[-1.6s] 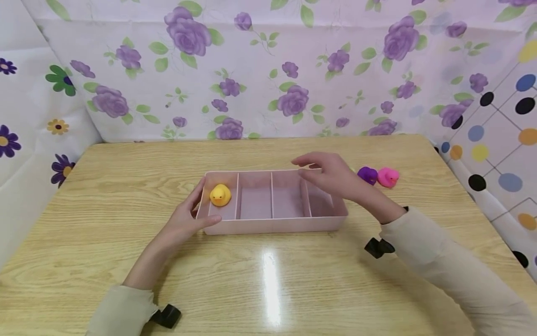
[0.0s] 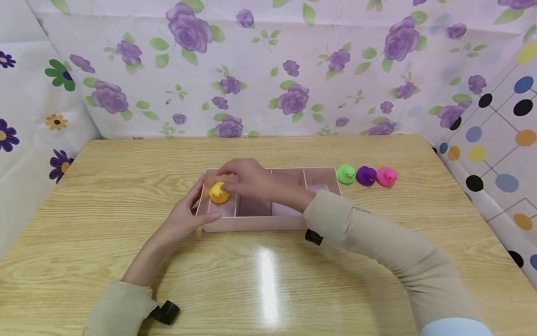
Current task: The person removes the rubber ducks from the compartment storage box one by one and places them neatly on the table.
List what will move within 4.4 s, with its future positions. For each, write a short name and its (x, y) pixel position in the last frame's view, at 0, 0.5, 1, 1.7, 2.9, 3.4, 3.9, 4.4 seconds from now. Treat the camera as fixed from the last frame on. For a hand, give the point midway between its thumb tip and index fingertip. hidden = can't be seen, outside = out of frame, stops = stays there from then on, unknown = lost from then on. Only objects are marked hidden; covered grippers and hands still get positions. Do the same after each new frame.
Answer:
yellow rubber duck: (219, 193) (218, 193) (217, 193) (217, 195) (227, 182) (238, 173) (261, 166) (290, 161)
right hand: (219, 181) (208, 187) (211, 192) (211, 195) (220, 179) (232, 169) (255, 163) (284, 158)

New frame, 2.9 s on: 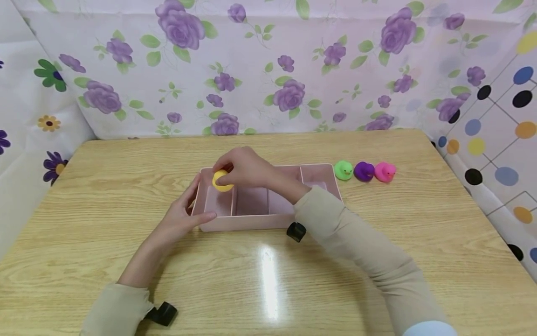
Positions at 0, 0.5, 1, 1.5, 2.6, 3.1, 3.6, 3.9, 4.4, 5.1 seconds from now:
yellow rubber duck: (222, 181) (233, 172) (256, 165) (286, 159) (337, 154) (359, 155) (381, 154) (390, 155) (403, 160) (405, 173)
right hand: (215, 178) (227, 168) (250, 161) (279, 156) (329, 149) (350, 150) (374, 150) (383, 151) (396, 155) (398, 167)

